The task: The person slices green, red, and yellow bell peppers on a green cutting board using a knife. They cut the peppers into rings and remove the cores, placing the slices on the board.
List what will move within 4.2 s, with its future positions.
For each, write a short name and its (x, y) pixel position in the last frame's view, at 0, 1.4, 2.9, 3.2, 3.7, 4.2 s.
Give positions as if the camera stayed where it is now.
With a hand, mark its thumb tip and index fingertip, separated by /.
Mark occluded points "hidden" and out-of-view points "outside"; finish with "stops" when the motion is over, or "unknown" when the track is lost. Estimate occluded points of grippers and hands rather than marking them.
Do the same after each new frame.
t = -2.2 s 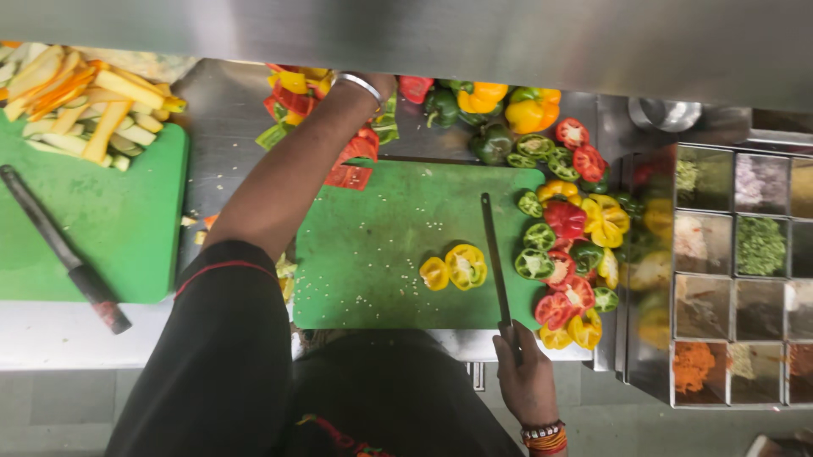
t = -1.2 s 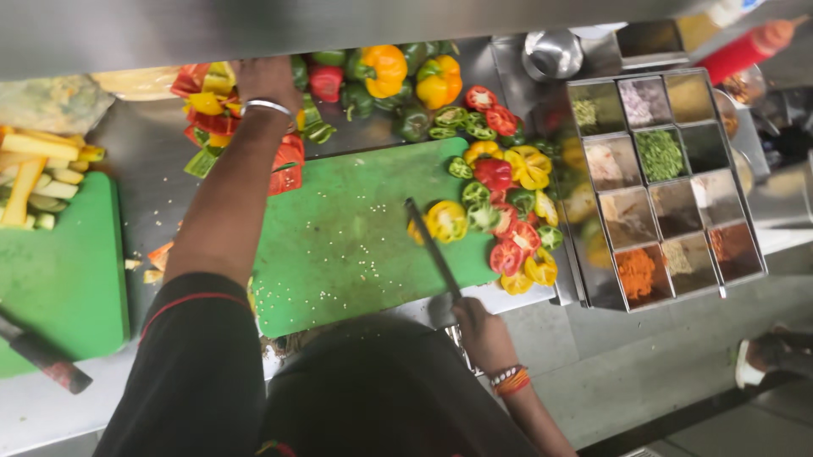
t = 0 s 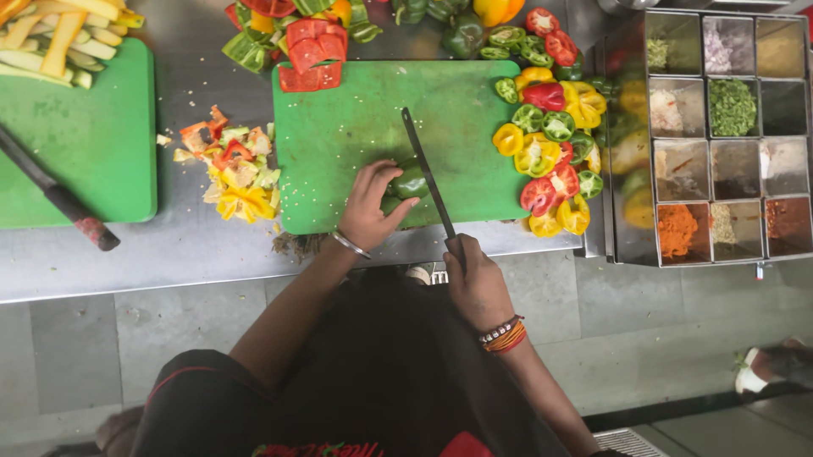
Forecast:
long black knife: (434, 193) (438, 216) (444, 206) (445, 203) (432, 201) (418, 177)
green bell pepper: (406, 184) (408, 185) (417, 199) (404, 191) stops
left hand: (414, 202)/(398, 171) (410, 207)/(401, 179) (427, 217)/(415, 178) (407, 214)/(397, 177) stops
right hand: (449, 256)/(456, 244) (455, 271)/(461, 262) (456, 264)/(461, 252) (457, 265)/(463, 251) (450, 268)/(456, 251) (436, 240)/(442, 230)

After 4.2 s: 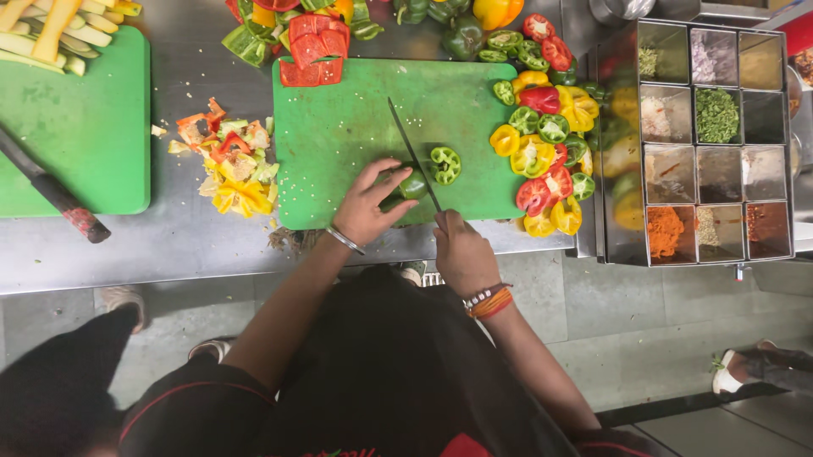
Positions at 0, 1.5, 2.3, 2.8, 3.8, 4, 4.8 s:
long black knife: (422, 171) (427, 236) (451, 222) (424, 195) (411, 170) (404, 159) (405, 177)
green bell pepper: (408, 184) (384, 181) (390, 168) stops
left hand: (412, 205)/(408, 170) (383, 204)/(370, 174) (391, 188)/(379, 154) (395, 169)/(380, 144) (400, 173)/(388, 145) (398, 173)/(388, 145) (391, 177)/(386, 149)
right hand: (439, 234)/(444, 224) (463, 296)/(466, 284) (473, 285)/(476, 270) (441, 258)/(445, 245) (427, 227)/(434, 217) (420, 215)/(425, 207) (418, 231)/(425, 223)

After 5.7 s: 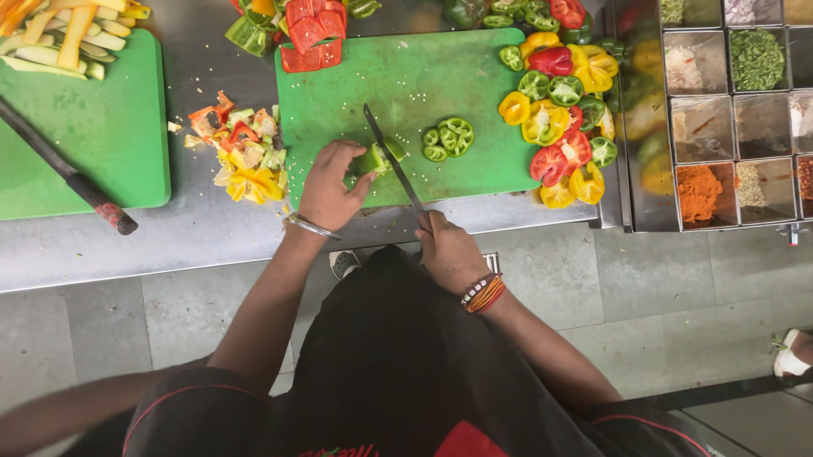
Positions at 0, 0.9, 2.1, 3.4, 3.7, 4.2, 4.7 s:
long black knife: (400, 174) (390, 173) (370, 184) (355, 190) (356, 191) (393, 217) (431, 212)
green bell pepper: (375, 159) (369, 158) (344, 157) (317, 178) (317, 178) (316, 174) (329, 161)
green pepper core: hidden hidden hidden hidden hidden (332, 177) (341, 164)
left hand: (371, 176)/(361, 151) (361, 183)/(359, 152) (347, 183)/(331, 180) (321, 196)/(303, 171) (320, 196)/(304, 173) (326, 191)/(286, 161) (332, 167)/(311, 142)
right hand: (422, 232)/(429, 222) (406, 223)/(410, 211) (391, 231)/(388, 226) (389, 235)/(391, 224) (389, 235)/(391, 224) (443, 262)/(441, 251) (468, 264)/(465, 249)

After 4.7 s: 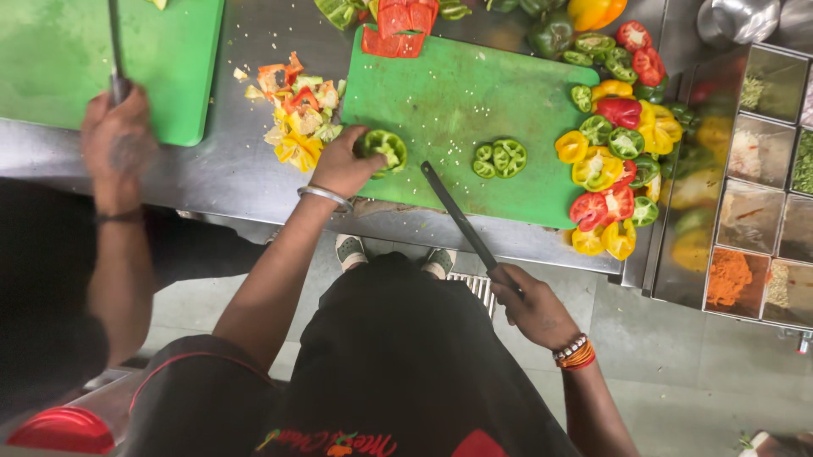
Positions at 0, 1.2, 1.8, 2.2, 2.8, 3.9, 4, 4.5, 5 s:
long black knife: (467, 228) (459, 191) (440, 214) (512, 230) (533, 183) (573, 192) (581, 191) (493, 192) (485, 197)
green bell pepper: (382, 151) (396, 156) (415, 162) (421, 167) outside (468, 8) stops
large green pepper slice: (508, 157) (508, 157) (508, 157) (508, 157) (508, 157) (590, 123) (596, 129) stops
small green pepper slice: (484, 161) (484, 161) (484, 161) (484, 161) (484, 161) (564, 154) (572, 153) (578, 157) (578, 157)
green pepper core: (386, 155) (275, 50) stops
red bell pepper: hidden hidden hidden hidden outside (449, 106) (459, 150) (468, 184) (467, 185)
left hand: (382, 157)/(367, 127) (380, 151)/(372, 139) (393, 156)/(385, 149) (416, 171)/(423, 162) outside (444, 139)/(444, 75) (449, 177)/(463, 119) (461, 211)/(465, 177) (460, 211)/(463, 180)
right hand: (493, 290)/(491, 273) (466, 257)/(469, 244) (470, 283)/(472, 270) (529, 304)/(535, 283) (533, 249)/(541, 234) (564, 241)/(568, 238) (566, 248)/(563, 247) (495, 262)/(506, 245) (492, 271)/(501, 255)

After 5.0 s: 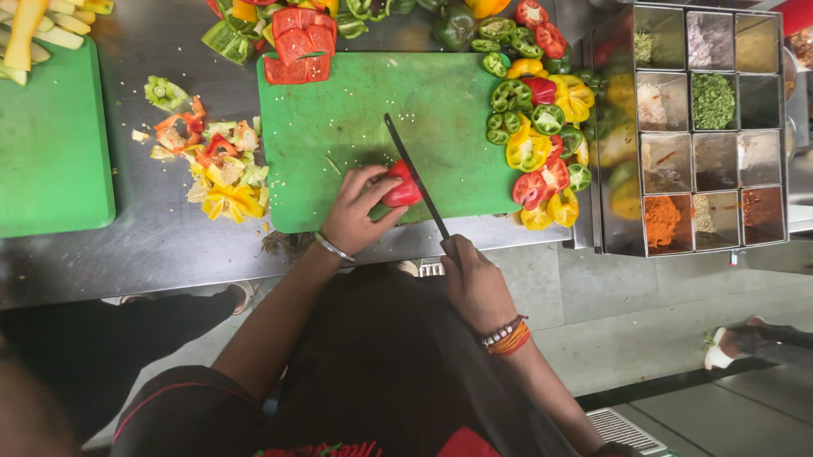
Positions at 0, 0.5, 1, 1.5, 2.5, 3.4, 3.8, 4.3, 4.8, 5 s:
long black knife: (423, 190) (411, 176) (406, 172) (412, 185) (462, 215) (436, 208) (416, 189) (447, 219) (432, 237) (433, 246)
left hand: (402, 209)/(397, 180) (402, 213)/(399, 187) (400, 208)/(398, 184) (399, 208)/(400, 186) (407, 198)/(402, 156) (408, 208)/(401, 175) (408, 210)/(400, 180) (388, 212)/(375, 183) (381, 206)/(373, 180) (381, 208)/(375, 182)
right hand: (447, 260)/(451, 243) (432, 243)/(440, 230) (428, 233)/(434, 220) (433, 243)/(440, 231) (475, 276)/(480, 257) (454, 272)/(457, 255) (438, 248)/(442, 239) (471, 286)/(476, 264) (464, 298)/(468, 278) (466, 304)/(469, 287)

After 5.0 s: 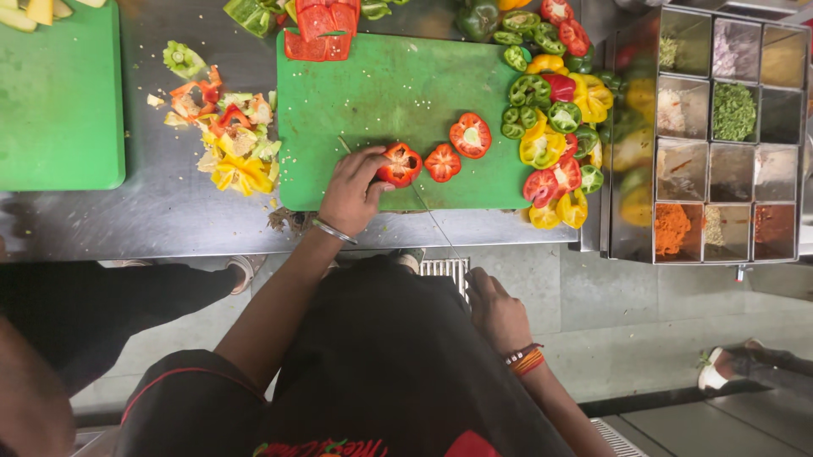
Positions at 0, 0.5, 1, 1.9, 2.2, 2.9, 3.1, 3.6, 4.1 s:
long black knife: (440, 230) (453, 225) (437, 165) (431, 143) (424, 129) (418, 154) (422, 156) (407, 161) (409, 152)
red bell pepper: (398, 165) (403, 150) (393, 124) (398, 121) (400, 122) (395, 121) (392, 120) (375, 127) (374, 132)
left hand: (390, 186)/(387, 159) (402, 173)/(393, 139) (398, 131)/(383, 101) (401, 123)/(391, 95) (401, 125)/(393, 96) (397, 123)/(385, 92) (392, 127)/(381, 95) (363, 142)/(371, 109) (360, 144)/(371, 114)
right hand: (469, 290)/(473, 273) (483, 290)/(486, 272) (452, 234)/(454, 219) (446, 205)/(448, 193) (438, 191)/(442, 185) (433, 205)/(436, 197) (435, 216)/(438, 205) (422, 220)/(429, 210) (428, 218)/(439, 198)

